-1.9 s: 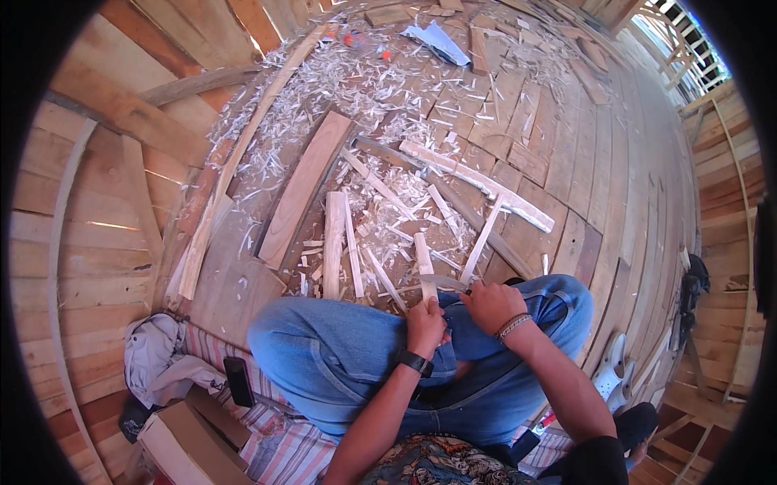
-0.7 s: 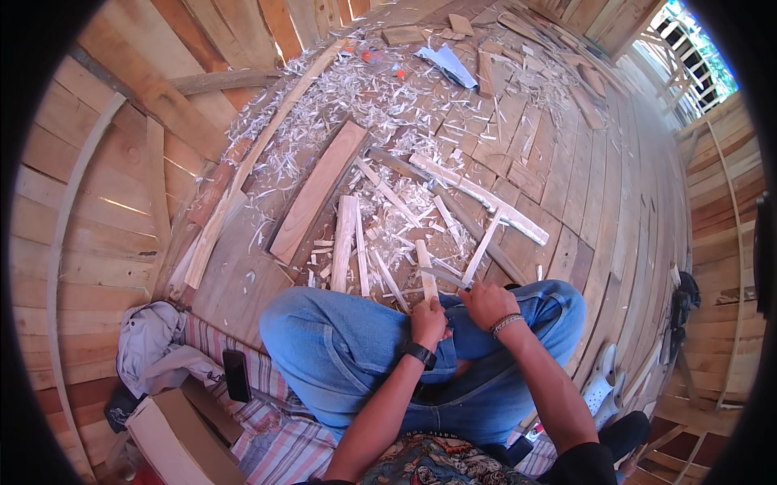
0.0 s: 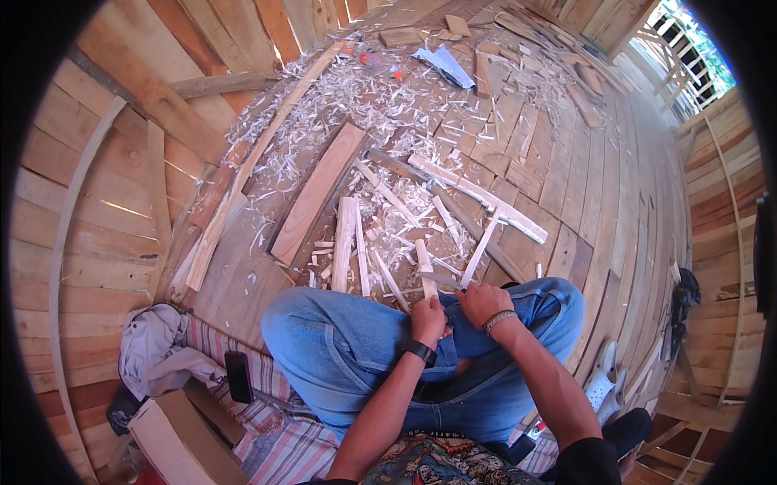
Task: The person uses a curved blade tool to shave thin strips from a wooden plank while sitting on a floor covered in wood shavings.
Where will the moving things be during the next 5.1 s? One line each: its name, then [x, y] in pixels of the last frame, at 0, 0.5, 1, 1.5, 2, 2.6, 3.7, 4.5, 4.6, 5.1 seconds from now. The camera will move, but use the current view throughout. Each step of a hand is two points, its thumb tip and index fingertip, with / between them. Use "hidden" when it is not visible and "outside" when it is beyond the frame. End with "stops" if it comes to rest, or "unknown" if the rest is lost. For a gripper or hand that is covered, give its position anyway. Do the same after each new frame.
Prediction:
curved blade knife: [452, 284] [449, 283] [478, 250] [451, 281] [450, 279] [442, 273] [449, 282] [446, 278] stops
right hand: [458, 294]/[475, 299] [454, 293]/[469, 296] [477, 268]/[487, 273] [460, 290]/[475, 290] [456, 290]/[470, 291] [451, 282]/[464, 289] [454, 293]/[469, 299] [452, 289]/[465, 295] stops

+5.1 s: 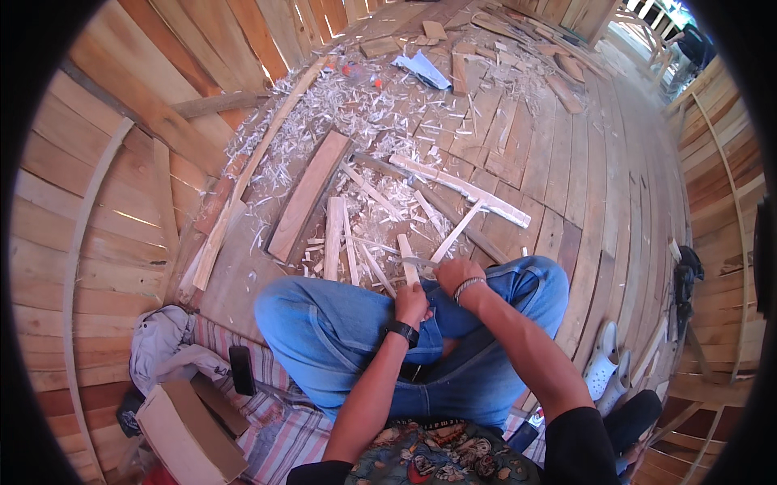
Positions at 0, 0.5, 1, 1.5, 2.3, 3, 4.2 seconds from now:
curved blade knife: [429, 264] [429, 265] [426, 264] [429, 262] [430, 261] [428, 261] [450, 213]
right hand: [435, 273]/[448, 276] [436, 271]/[448, 276] [433, 272]/[448, 274] [435, 263]/[452, 266] [437, 266]/[453, 267] [436, 265]/[454, 269] [451, 225]/[464, 235]

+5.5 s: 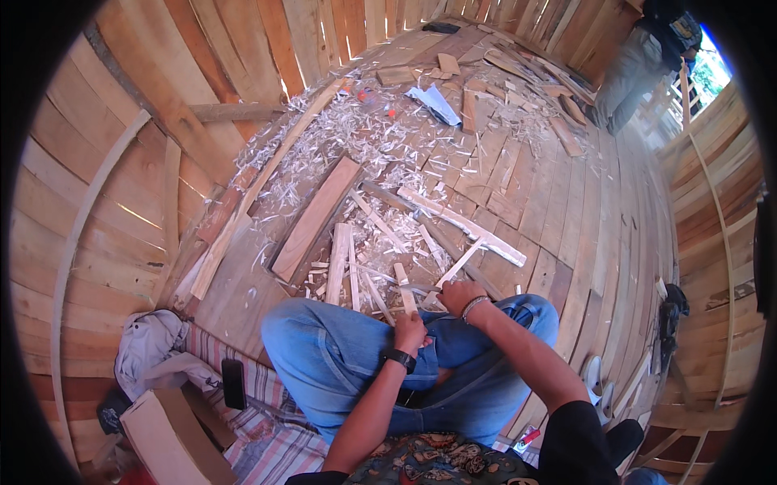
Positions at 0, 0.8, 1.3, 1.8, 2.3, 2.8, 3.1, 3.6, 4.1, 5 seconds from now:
short flat wooden plank: [406, 291] [415, 294] [412, 294] [404, 297] [374, 262] [370, 247] [366, 246] [363, 249] [370, 248] [372, 249]
curved blade knife: [430, 290] [437, 295] [439, 287] [425, 293] [392, 282] [403, 272] [381, 269] [380, 270] [378, 268] [370, 263]
left hand: [418, 311]/[422, 321] [422, 316]/[426, 328] [418, 314]/[422, 325] [409, 312]/[409, 311] [350, 273]/[355, 268] [346, 246]/[342, 243] [345, 246]/[340, 244] [342, 244]/[337, 245] [349, 244]/[344, 246] [352, 244]/[347, 247]
right hand: [440, 298]/[452, 295] [448, 304]/[457, 305] [447, 293]/[460, 290] [434, 297]/[446, 290] [401, 296]/[407, 297] [411, 282]/[416, 284] [389, 284]/[396, 285] [386, 286]/[392, 288] stops

